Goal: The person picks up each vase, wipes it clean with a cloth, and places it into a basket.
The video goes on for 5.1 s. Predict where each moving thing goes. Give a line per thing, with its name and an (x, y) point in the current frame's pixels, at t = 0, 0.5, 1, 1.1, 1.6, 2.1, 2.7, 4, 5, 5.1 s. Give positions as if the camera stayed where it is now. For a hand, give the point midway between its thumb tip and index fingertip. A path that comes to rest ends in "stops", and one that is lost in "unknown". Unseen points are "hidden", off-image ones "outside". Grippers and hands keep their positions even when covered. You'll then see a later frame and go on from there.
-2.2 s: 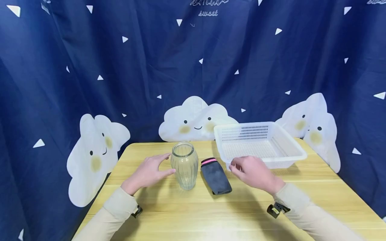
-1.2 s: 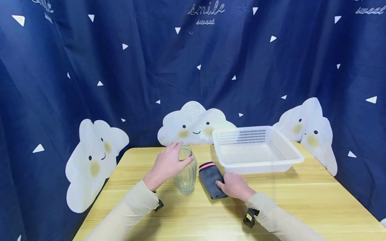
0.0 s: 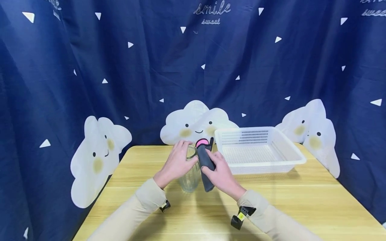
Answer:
dark gray cloth with pink stripes: (206, 165) (202, 164) (206, 183) (206, 181) (205, 165) (206, 183) (207, 165) (208, 165) (208, 175) (209, 169)
right hand: (203, 158) (200, 160) (202, 174) (203, 170) (203, 158) (200, 176) (205, 159) (206, 158) (206, 165) (206, 161)

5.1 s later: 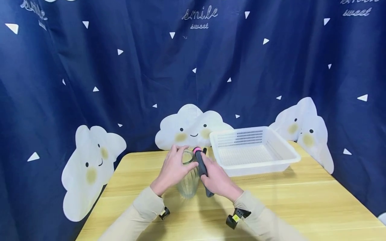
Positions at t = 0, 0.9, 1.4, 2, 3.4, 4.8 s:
dark gray cloth with pink stripes: (203, 172) (204, 187) (202, 171) (204, 190) (204, 187) (203, 168)
right hand: (200, 164) (199, 175) (199, 163) (199, 180) (200, 175) (201, 161)

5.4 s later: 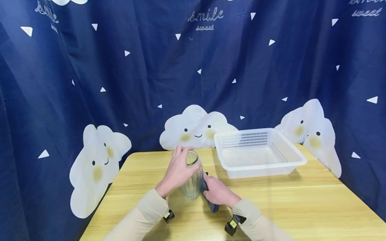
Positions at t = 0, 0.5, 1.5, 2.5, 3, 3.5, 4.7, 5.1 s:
dark gray cloth with pink stripes: (206, 191) (208, 172) (207, 189) (207, 177) (207, 188) (206, 168) (209, 172) (206, 178)
right hand: (202, 181) (204, 163) (203, 180) (202, 167) (203, 178) (203, 160) (205, 163) (202, 169)

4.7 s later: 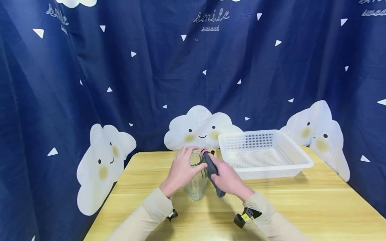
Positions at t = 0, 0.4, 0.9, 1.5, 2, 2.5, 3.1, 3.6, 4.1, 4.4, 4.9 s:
dark gray cloth with pink stripes: (213, 173) (211, 179) (211, 189) (211, 170) (210, 192) (213, 180) (211, 177) (211, 190) (211, 170) (213, 181) (213, 190)
right hand: (209, 164) (207, 169) (206, 177) (206, 162) (208, 181) (209, 169) (207, 169) (207, 179) (209, 163) (208, 171) (209, 178)

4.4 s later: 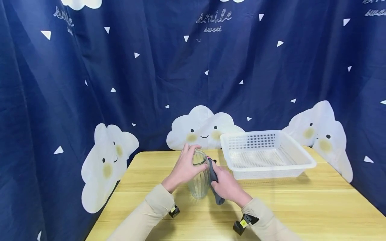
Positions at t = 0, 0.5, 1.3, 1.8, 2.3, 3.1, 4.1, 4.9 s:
dark gray cloth with pink stripes: (215, 181) (215, 189) (215, 184) (216, 183) (215, 172) (215, 189) (215, 193) (217, 167)
right hand: (210, 171) (211, 177) (210, 174) (211, 172) (211, 163) (211, 178) (212, 182) (213, 160)

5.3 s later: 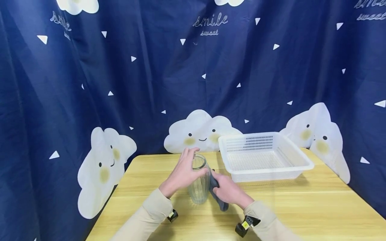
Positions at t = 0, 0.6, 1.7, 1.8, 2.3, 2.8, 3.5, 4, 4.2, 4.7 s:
dark gray cloth with pink stripes: (216, 189) (216, 183) (216, 185) (216, 179) (215, 183) (215, 192) (215, 182) (215, 193) (217, 184) (215, 183)
right hand: (211, 178) (212, 172) (211, 175) (212, 170) (211, 173) (211, 180) (211, 172) (212, 181) (212, 172) (211, 173)

